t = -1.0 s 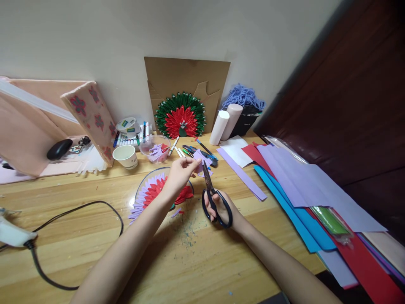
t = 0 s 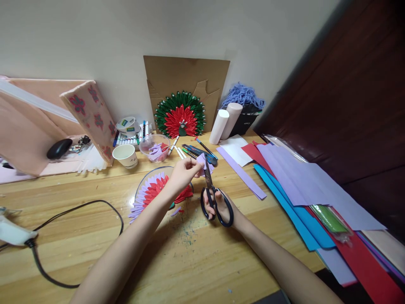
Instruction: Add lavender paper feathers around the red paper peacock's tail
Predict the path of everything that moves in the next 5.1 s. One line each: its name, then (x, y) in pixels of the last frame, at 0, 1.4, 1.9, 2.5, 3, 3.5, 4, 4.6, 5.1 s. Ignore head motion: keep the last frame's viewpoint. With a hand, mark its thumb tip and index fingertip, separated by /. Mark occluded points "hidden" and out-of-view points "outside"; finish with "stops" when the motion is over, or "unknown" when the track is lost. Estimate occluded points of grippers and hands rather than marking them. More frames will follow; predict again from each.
black scissors: (212, 191) (213, 188) (215, 189) (220, 185) (223, 180) stops
small lavender paper sheet: (204, 164) (203, 166) (205, 170) (208, 172) stops
lavender paper feather: hidden hidden (206, 165) (202, 164) (214, 174) (212, 176) (214, 177) (212, 177) (214, 180)
left hand: (206, 163)/(202, 169) (202, 163)/(200, 165) (206, 168)/(204, 168) (204, 163)/(202, 165) (212, 174)/(213, 172) (214, 176)/(214, 177) (216, 180)/(214, 185) (212, 180)/(213, 184) (208, 180)/(210, 189)
right hand: (217, 192)/(205, 202) (214, 189)/(206, 201) (222, 188)/(206, 199) (212, 184)/(216, 191) (220, 175)/(217, 170) (217, 177)/(214, 177) (219, 180)/(216, 181) (216, 181)/(212, 178) (215, 181)/(214, 179)

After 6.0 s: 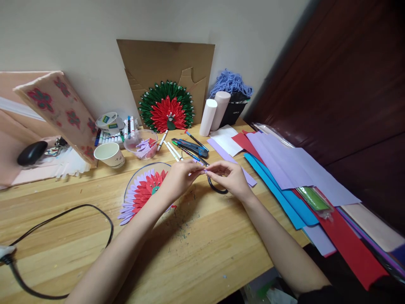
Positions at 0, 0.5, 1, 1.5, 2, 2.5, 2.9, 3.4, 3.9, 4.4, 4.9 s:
left hand: (206, 172)/(210, 170) (202, 172)/(204, 174) (200, 174)/(202, 176) (206, 172)/(207, 174) (205, 169)/(204, 178) (206, 173)/(208, 172) (203, 173)/(207, 173) (208, 175)/(207, 175) stops

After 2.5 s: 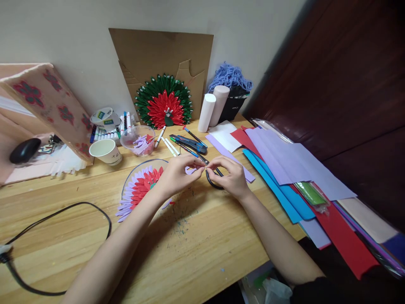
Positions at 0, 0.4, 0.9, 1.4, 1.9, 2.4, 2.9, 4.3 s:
left hand: (204, 170)/(206, 169) (201, 169)/(205, 169) (206, 171)/(205, 172) (204, 171)/(203, 176) (202, 169)/(202, 172) (203, 171)/(204, 174) (198, 172)/(199, 177) (201, 164)/(198, 169)

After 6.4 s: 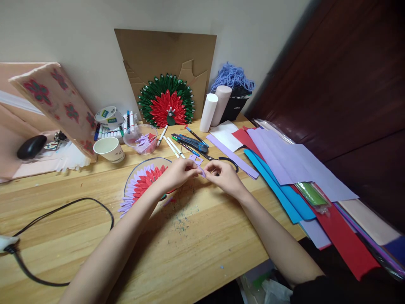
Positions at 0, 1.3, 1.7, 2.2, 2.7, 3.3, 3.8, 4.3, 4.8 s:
left hand: (203, 170)/(199, 176) (200, 158)/(197, 159) (203, 158)/(199, 159) (203, 159)/(199, 160) (208, 168)/(205, 167) (205, 166)/(205, 172) (202, 165)/(206, 170) (203, 163)/(201, 164) (202, 163)/(201, 163)
right hand: (203, 172)/(204, 174) (205, 169)/(204, 164) (207, 167)/(205, 167) (206, 167)/(205, 165) (208, 165)/(207, 165) (207, 167)/(205, 165) stops

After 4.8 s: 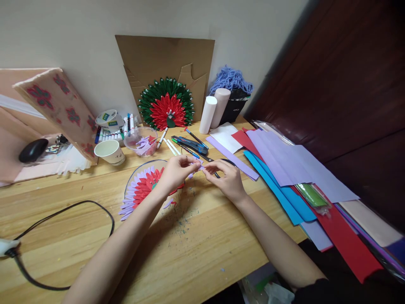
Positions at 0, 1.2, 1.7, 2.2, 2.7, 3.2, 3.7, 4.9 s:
lavender paper feather: (202, 167) (157, 199) (70, 259) outside outside outside outside outside
white hot glue gun: (5, 247) (5, 247) (5, 247) (5, 247) outside outside outside outside
left hand: (202, 165)/(201, 165) (142, 196)/(151, 209) (67, 249)/(74, 271) outside/(6, 300) outside outside outside outside
right hand: (206, 171)/(204, 168) (171, 204)/(164, 204) (93, 253)/(87, 265) (37, 250)/(41, 234) outside outside outside/(7, 298) outside

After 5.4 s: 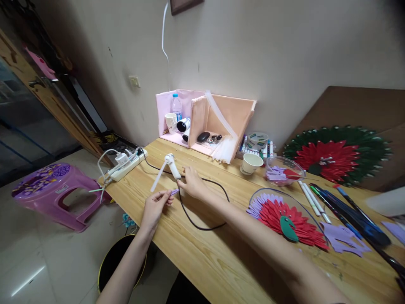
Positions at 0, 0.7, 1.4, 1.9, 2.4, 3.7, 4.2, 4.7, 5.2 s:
lavender paper feather: (174, 193) (174, 203) (173, 190) (182, 184) (253, 188) (266, 194) (265, 212) (272, 211) (265, 209)
white hot glue gun: (171, 165) (160, 169) (171, 165) (170, 161) stops
red and lavender paper peacock on clear disc: (288, 220) (288, 220) (288, 220) (288, 220) (288, 220) (278, 212) (284, 228) (281, 254) (280, 256)
left hand: (172, 191)/(172, 192) (171, 201)/(172, 202) (169, 188)/(170, 190) (179, 185)/(180, 184) (250, 185)/(247, 185) (265, 193)/(262, 193) (263, 207)/(261, 209) (270, 208)/(267, 207) (265, 207)/(260, 207)
right hand: (180, 180)/(183, 169) (165, 177)/(164, 170) (170, 172)/(172, 171) (191, 179)/(188, 176) (331, 221)/(321, 214) (342, 237)/(332, 229) (336, 239)/(332, 230) (309, 222)/(306, 221) (283, 225)/(281, 227)

